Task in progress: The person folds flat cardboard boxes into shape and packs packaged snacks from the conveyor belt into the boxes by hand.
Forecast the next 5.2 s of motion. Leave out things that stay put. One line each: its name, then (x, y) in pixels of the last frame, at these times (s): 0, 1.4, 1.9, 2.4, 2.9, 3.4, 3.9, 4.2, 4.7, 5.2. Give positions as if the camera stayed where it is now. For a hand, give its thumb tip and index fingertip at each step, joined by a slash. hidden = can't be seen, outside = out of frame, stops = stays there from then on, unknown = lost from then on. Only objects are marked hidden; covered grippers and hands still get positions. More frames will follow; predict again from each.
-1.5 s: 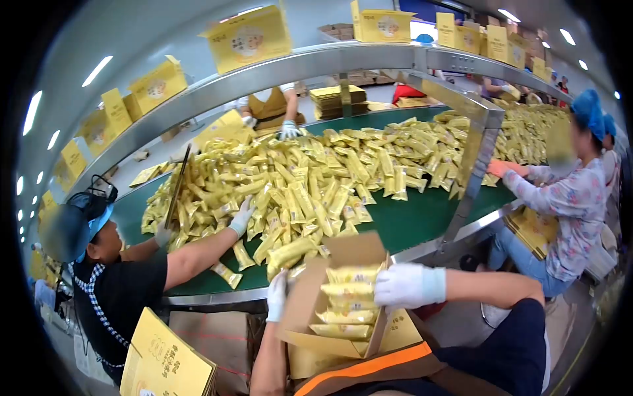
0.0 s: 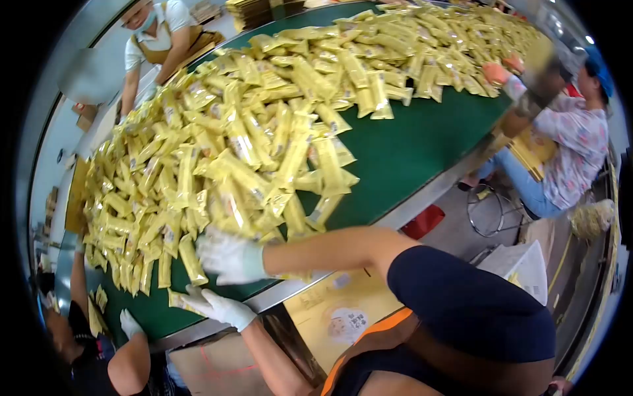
yellow cardboard box: (341, 312) (341, 312) (341, 312) (341, 312) (341, 312) (341, 312) (341, 312) (365, 307) stops
heap of yellow snack packets: (223, 168) (220, 165) (219, 138) (233, 139) (208, 172) (216, 168) (220, 181) (266, 112) stops
left hand: (201, 293)/(183, 295) (296, 183)/(289, 160) (249, 235)/(200, 217) (270, 185)/(260, 154) (239, 265)/(203, 251) (250, 252)/(219, 228) (254, 272)/(220, 256) (301, 311)/(286, 300) (325, 342)/(304, 323) (324, 353)/(301, 332)
right hand: (219, 283)/(210, 263) (308, 83)/(302, 74) (287, 148)/(274, 145) (353, 63)/(338, 51) (226, 106)/(230, 89) (276, 124)/(264, 104) (304, 166)/(275, 146) (413, 281)/(399, 258) (431, 276)/(421, 255) (433, 270)/(421, 250)

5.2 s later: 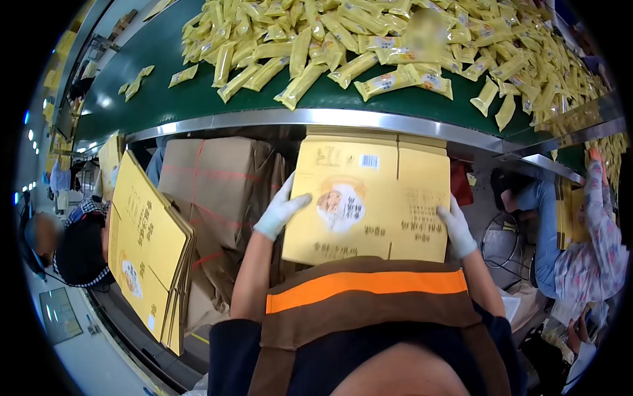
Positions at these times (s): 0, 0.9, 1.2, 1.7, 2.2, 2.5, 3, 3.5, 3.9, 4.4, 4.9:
yellow cardboard box: (368, 201) (388, 170) (396, 168) (400, 185) (398, 216) (406, 216) (385, 202) (346, 181) (352, 169) (378, 190) (404, 184)
left hand: (309, 196)/(305, 171) (323, 149)/(316, 113) (332, 135)/(322, 103) (401, 282)/(425, 228) (376, 285)/(401, 246) (404, 304)/(417, 243) (424, 150)/(429, 121) (384, 130)/(370, 125) (326, 145)/(324, 124) (428, 137)/(427, 110) (393, 184)/(387, 140)
right hand: (439, 203)/(440, 185) (491, 147)/(504, 119) (489, 129)/(497, 119) (422, 233)/(423, 210) (439, 229)/(451, 218) (436, 253)/(439, 216) (435, 210)/(427, 188) (441, 201)/(423, 201) (483, 234)/(473, 184) (393, 226)/(381, 202) (443, 201)/(437, 177)

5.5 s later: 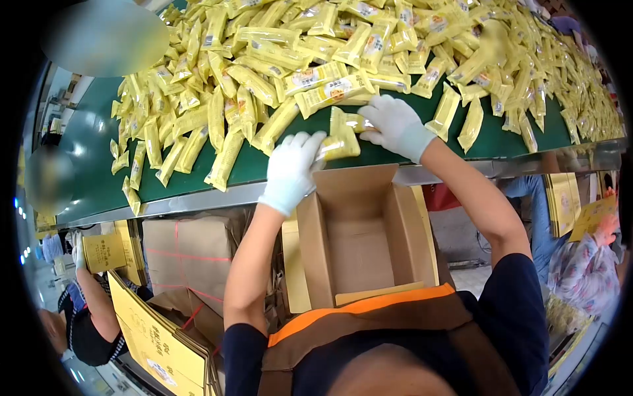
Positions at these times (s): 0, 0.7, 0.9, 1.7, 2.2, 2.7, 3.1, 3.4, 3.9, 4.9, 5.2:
bunch of yellow snack packets: (336, 147) (260, 140) (257, 145) (279, 155) (350, 129) (343, 137) (353, 109) (351, 116) (329, 115) (391, 208) (396, 221)
bunch of yellow snack packets: (356, 122) (453, 107) (444, 98) (478, 128) (451, 129) (406, 102) (412, 123) (436, 117) (431, 144) (391, 267) (398, 263)
left hand: (320, 158)/(317, 135) (272, 144)/(254, 126) (274, 133)/(262, 121) (295, 169)/(277, 141) (355, 153)/(352, 110) (348, 165)/(351, 109) (363, 138)/(362, 80) (356, 148)/(366, 91) (358, 143)/(329, 82) (395, 228)/(408, 205) (393, 228)/(399, 216)
right hand: (364, 136)/(365, 118) (462, 122)/(464, 100) (444, 92)/(455, 94) (481, 102)/(485, 106) (458, 152)/(465, 112) (426, 122)/(409, 85) (436, 147)/(422, 106) (450, 141)/(447, 103) (467, 199)/(436, 121) (398, 293)/(393, 285) (432, 215)/(399, 199)

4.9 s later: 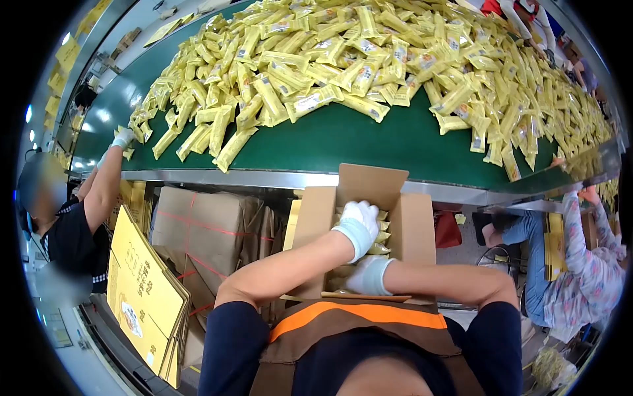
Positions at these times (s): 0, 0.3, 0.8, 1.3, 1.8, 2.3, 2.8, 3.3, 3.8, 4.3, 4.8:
bunch of yellow snack packets: (368, 223) (371, 236) stops
bunch of yellow snack packets: hidden hidden hidden (327, 133) (308, 130) (338, 133) (312, 135) (305, 141) (360, 127) (366, 140) (362, 140)
bunch of yellow snack packets: hidden hidden hidden (381, 130) (379, 127) (394, 125) (385, 149) (411, 129) (394, 157) (414, 147) (416, 159)
left hand: (361, 235)/(378, 218) (358, 233)/(367, 226) (261, 117)/(232, 94) (340, 149)/(346, 123) (304, 142)/(302, 117) (335, 145)/(337, 108) (307, 151)/(313, 118) (310, 144)/(303, 126) (363, 143)/(369, 110) (363, 158)/(370, 123) (359, 162)/(363, 122)
right hand: (350, 293)/(350, 288) (355, 194)/(335, 181) (309, 90)/(316, 58) (400, 136)/(388, 118) (401, 125)/(402, 116) (401, 138)/(415, 121) (396, 157)/(407, 144) (418, 140)/(425, 121) (412, 169)/(420, 142) (415, 156)/(426, 137) (431, 176)/(430, 141)

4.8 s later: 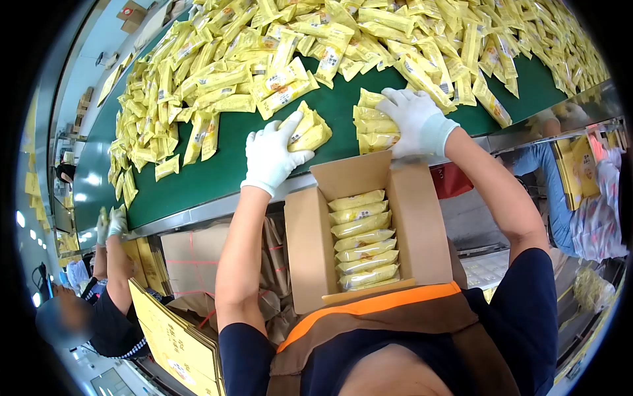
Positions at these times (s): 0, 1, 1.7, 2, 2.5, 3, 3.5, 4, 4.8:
bunch of yellow snack packets: (307, 131) (320, 112) (380, 203) (373, 206) (372, 203) (372, 203) (372, 203) (372, 203) hidden
bunch of yellow snack packets: (378, 124) (368, 127) (357, 267) (380, 259) (380, 259) (380, 259) (380, 259) (380, 259) hidden
bunch of yellow snack packets: hidden hidden hidden hidden (333, 110) (324, 129) (324, 73) (333, 108) (377, 138)
bunch of yellow snack packets: hidden hidden hidden hidden (361, 131) (403, 132) (370, 85) (414, 107) (392, 238)
left hand: (307, 159)/(297, 114) (322, 142)/(312, 82) (370, 238)/(388, 178) (367, 230)/(388, 197) (328, 134)/(319, 98) (310, 137)/(323, 113) (330, 80)/(310, 61) (314, 123)/(330, 86) (389, 188)/(373, 107)
right hand: (393, 148)/(381, 106) (377, 146)/(361, 95) (378, 290)/(355, 265) (411, 221)/(388, 190) (369, 138)/(347, 101) (420, 140)/(415, 119) (385, 107)/(387, 87) (417, 123)/(419, 99) (408, 259)/(399, 232)

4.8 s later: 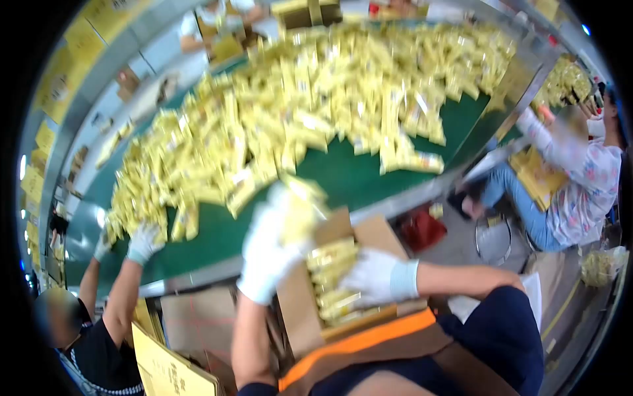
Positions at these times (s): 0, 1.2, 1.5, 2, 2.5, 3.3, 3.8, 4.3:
yellow cardboard box: (341, 282) hidden outside hidden hidden hidden hidden hidden
yellow cardboard box: hidden (362, 266) (362, 266) (363, 278) (357, 280) (346, 278) (375, 285) (343, 275)
left hand: (314, 244)/(293, 190) (342, 282)/(334, 262) (338, 281)/(330, 262) (303, 278)/(283, 270) (295, 288)/(278, 275) (278, 294)/(268, 257) (351, 340)/(368, 306) (308, 280)/(307, 256)

